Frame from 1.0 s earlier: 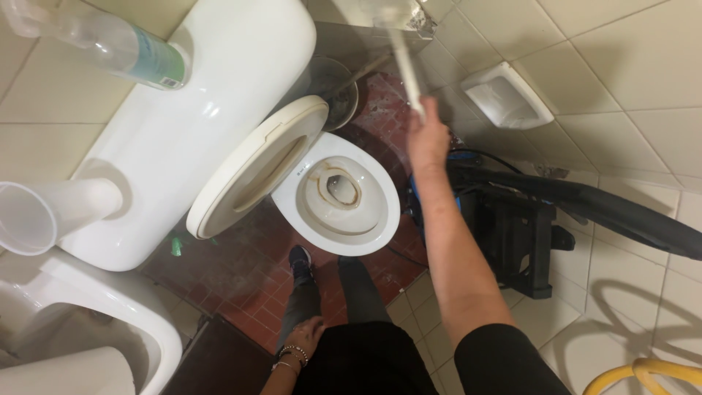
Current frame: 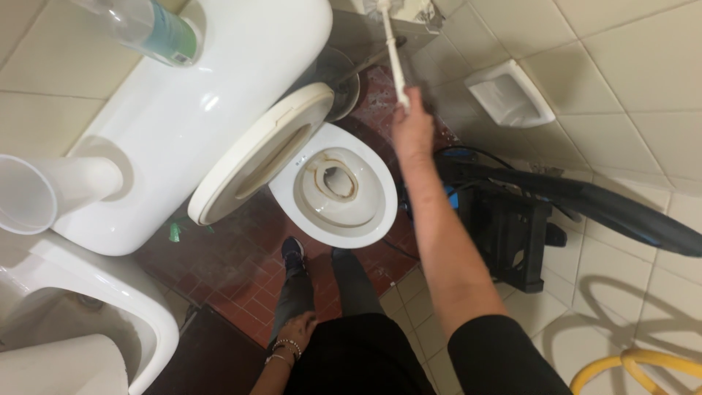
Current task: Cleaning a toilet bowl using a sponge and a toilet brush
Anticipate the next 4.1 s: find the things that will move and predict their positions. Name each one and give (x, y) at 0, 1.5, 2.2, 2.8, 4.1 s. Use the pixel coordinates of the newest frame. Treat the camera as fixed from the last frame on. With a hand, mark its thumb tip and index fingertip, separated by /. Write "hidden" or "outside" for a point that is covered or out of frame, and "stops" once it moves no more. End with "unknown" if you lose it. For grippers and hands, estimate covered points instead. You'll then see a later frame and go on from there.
white toilet brush: (393, 53) (357, 70) (385, 74) (375, 64) (358, 122)
right hand: (404, 108)/(405, 97) (371, 107)/(371, 98) (388, 127)/(392, 118) (391, 118)/(394, 109) (371, 139)/(374, 125)

